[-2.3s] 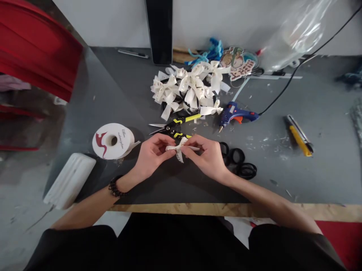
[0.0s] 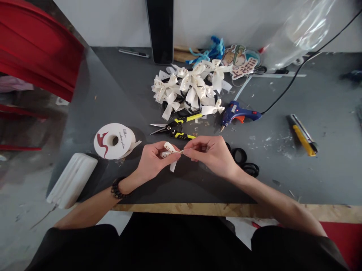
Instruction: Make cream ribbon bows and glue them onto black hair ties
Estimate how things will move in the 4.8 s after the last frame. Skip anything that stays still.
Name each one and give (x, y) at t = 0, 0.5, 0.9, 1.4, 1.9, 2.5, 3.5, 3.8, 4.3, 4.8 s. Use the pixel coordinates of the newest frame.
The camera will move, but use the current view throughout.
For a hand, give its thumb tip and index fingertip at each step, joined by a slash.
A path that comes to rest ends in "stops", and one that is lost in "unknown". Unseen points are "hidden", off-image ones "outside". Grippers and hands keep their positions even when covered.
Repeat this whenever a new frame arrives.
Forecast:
cream ribbon bow: (174, 153) (176, 145) (178, 149) (183, 152) (176, 150) (179, 152) (177, 149) (176, 149) (179, 151) (182, 161)
left hand: (182, 155)/(178, 153) (174, 146)/(172, 142) (179, 152)/(177, 151) (178, 154)/(173, 154) (181, 157)/(175, 149) (183, 157)/(163, 149) (177, 150)/(176, 152) (180, 153)/(177, 147) (176, 150)/(175, 151) (182, 169)/(185, 178)
right hand: (184, 151)/(185, 153) (187, 147)/(181, 142) (179, 153)/(179, 154) (180, 154)/(182, 155) (180, 155)/(179, 150) (182, 152)/(184, 157) (183, 150)/(178, 148) (182, 152)/(178, 152) (187, 147)/(184, 151) (191, 149)/(185, 154)

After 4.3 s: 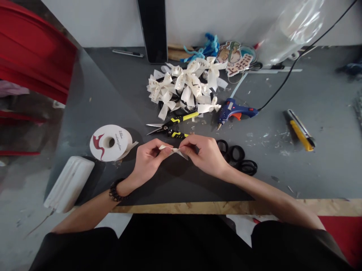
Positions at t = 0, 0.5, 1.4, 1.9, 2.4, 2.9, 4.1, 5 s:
cream ribbon bow: (176, 151) (179, 161) (169, 149) (171, 148) (171, 146) (169, 147) (171, 146) (175, 148)
left hand: (173, 149)/(172, 151) (179, 169)/(183, 177) (176, 152)/(174, 150) (178, 153)/(175, 149) (174, 149)/(172, 145) (173, 148)/(169, 147) (173, 148)/(174, 143) (176, 156)/(165, 150)
right hand: (184, 146)/(181, 151) (188, 148)/(182, 154) (178, 149)/(181, 155) (182, 143)/(181, 145) (175, 155)/(179, 142) (177, 154)/(179, 133) (173, 158)/(176, 142) (178, 149)/(177, 152)

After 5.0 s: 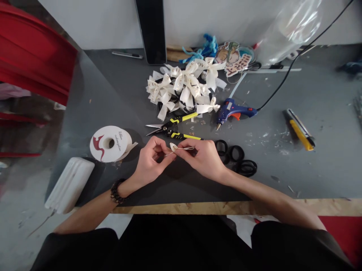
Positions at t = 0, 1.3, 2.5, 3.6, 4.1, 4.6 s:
cream ribbon bow: (175, 148) (183, 163) (172, 150) (175, 151) (176, 150) (179, 149)
left hand: (176, 156)/(165, 151) (179, 173)/(180, 179) (161, 144)/(166, 136) (176, 153)/(166, 147) (171, 150)/(160, 151) (168, 147)/(157, 149)
right hand: (177, 149)/(177, 153) (175, 150)/(182, 156) (178, 148)/(184, 140) (174, 153)/(175, 155) (174, 152)/(179, 155) (176, 151)/(183, 154)

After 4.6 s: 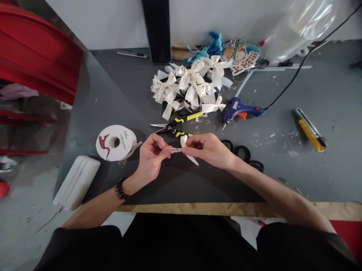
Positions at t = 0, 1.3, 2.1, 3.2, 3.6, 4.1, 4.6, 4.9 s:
cream ribbon bow: (184, 148) (179, 149) (174, 147) (177, 145) (179, 148) (181, 159) (183, 163) (184, 163)
left hand: (173, 147)/(162, 148) (182, 153)/(179, 145) (175, 147)/(173, 143) (177, 150)/(173, 141) (180, 152)/(176, 144) (177, 163)/(185, 166) (186, 174)/(185, 180) (187, 178)/(186, 186)
right hand: (181, 151)/(188, 154) (183, 143)/(185, 137) (179, 152)/(180, 141) (184, 145)/(184, 144) (184, 144)/(185, 144) (182, 145)/(185, 151) (187, 153)/(185, 156) (188, 154)/(185, 157)

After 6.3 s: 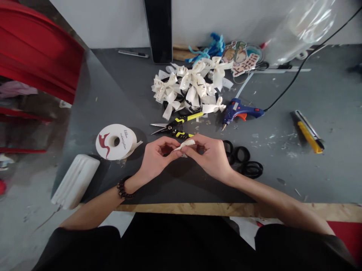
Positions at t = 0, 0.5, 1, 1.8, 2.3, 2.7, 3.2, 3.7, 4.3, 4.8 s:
cream ribbon bow: (183, 147) (180, 148) (181, 148) (176, 149) (178, 148) (178, 148) (177, 143) (182, 147) (178, 147) (180, 153)
left hand: (185, 153)/(179, 147) (186, 156)/(179, 147) (180, 148)/(179, 147) (172, 146)/(173, 148) (176, 146)/(175, 147) (179, 148)/(179, 146) (175, 142)/(176, 136) (181, 151)/(180, 143) (179, 149)/(178, 146) (185, 157)/(177, 151)
right hand: (182, 148)/(183, 147) (184, 148)/(183, 147) (183, 149)/(183, 142) (187, 155)/(185, 155) (186, 154)/(187, 154) (186, 150)/(187, 152) (189, 138)/(191, 138) (181, 151)/(186, 137) (179, 160)/(181, 143) (185, 148)/(184, 151)

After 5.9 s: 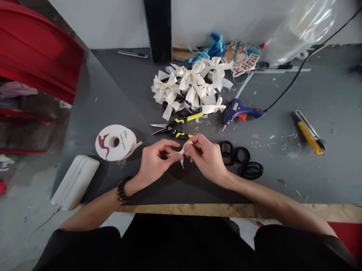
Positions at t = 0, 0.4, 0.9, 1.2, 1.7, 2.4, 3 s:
cream ribbon bow: (182, 152) (180, 149) (179, 155) (179, 154) (178, 152) (177, 156) (180, 161)
left hand: (183, 155)/(178, 146) (181, 151)/(174, 136) (180, 153)/(179, 152) (179, 151)/(178, 153) (181, 153)/(176, 149) (180, 153)/(177, 152) (182, 158)/(180, 159)
right hand: (185, 144)/(188, 148) (184, 146)/(184, 147) (180, 154)/(180, 151) (181, 152)/(178, 149) (182, 150)/(179, 148) (184, 150)/(179, 151) (179, 156)/(182, 157)

